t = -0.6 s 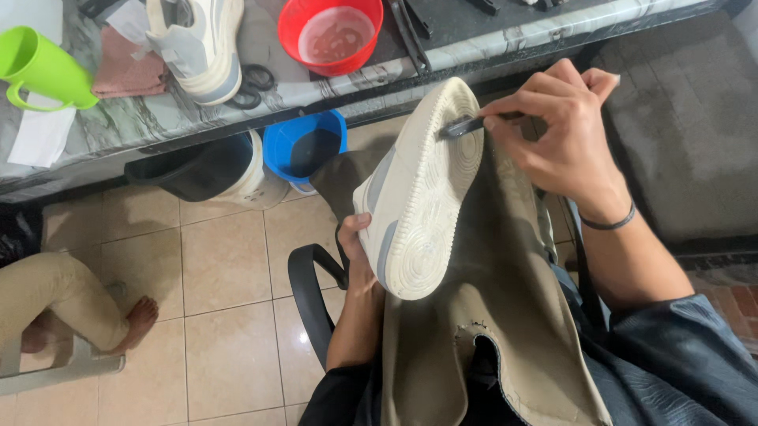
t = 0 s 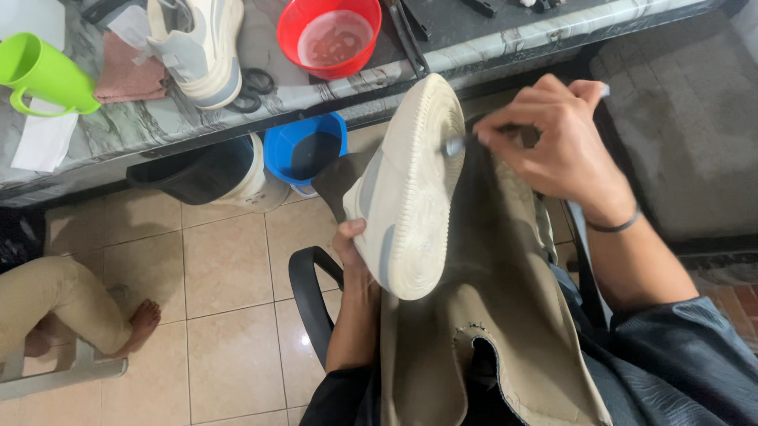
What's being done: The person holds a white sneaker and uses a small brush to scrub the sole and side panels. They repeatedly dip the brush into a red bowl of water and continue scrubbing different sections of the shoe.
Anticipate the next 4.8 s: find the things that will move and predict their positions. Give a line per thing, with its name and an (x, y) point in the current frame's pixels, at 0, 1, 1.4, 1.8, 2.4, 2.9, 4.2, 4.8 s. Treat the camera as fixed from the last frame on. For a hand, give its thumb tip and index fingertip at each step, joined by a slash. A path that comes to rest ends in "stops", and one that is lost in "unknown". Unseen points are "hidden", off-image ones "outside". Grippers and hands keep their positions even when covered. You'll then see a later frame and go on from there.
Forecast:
white and grey sneaker: (411, 187) (385, 181) (384, 182) (388, 181) (390, 185) (378, 181) (384, 186) (414, 184)
small dark brush: (522, 123) (517, 128) (507, 135) (492, 140) (477, 155) (496, 137) hidden (488, 154)
left hand: (364, 231)/(388, 179) (336, 239)/(371, 173) (332, 245)/(371, 181) (342, 235)/(371, 181) (337, 232)/(370, 178) (339, 236)/(367, 182) (348, 245)/(364, 187) (413, 234)/(414, 207)
right hand: (481, 153)/(481, 152) (480, 150)/(481, 148) (469, 153)/(471, 152) (461, 158)/(461, 156) (453, 157)/(451, 158) (462, 148)/(464, 145) unknown

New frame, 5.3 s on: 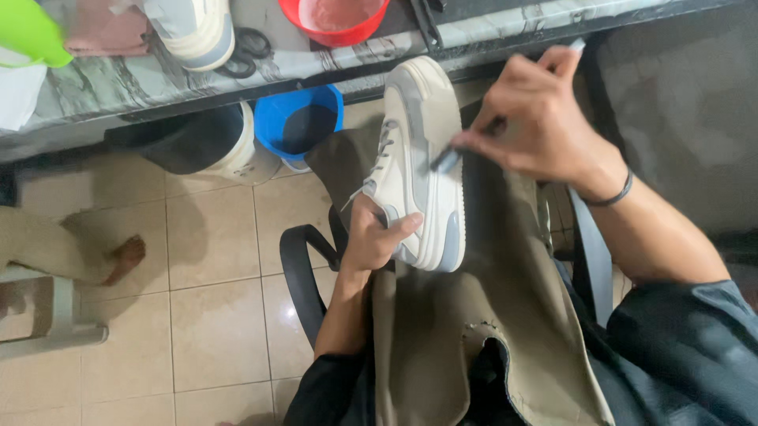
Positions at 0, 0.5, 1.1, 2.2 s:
small dark brush: (501, 118) (483, 143) (484, 125) (472, 157)
right hand: (454, 163)/(483, 154) (448, 182)/(475, 167) (450, 160)/(478, 148) (441, 200)/(465, 185)

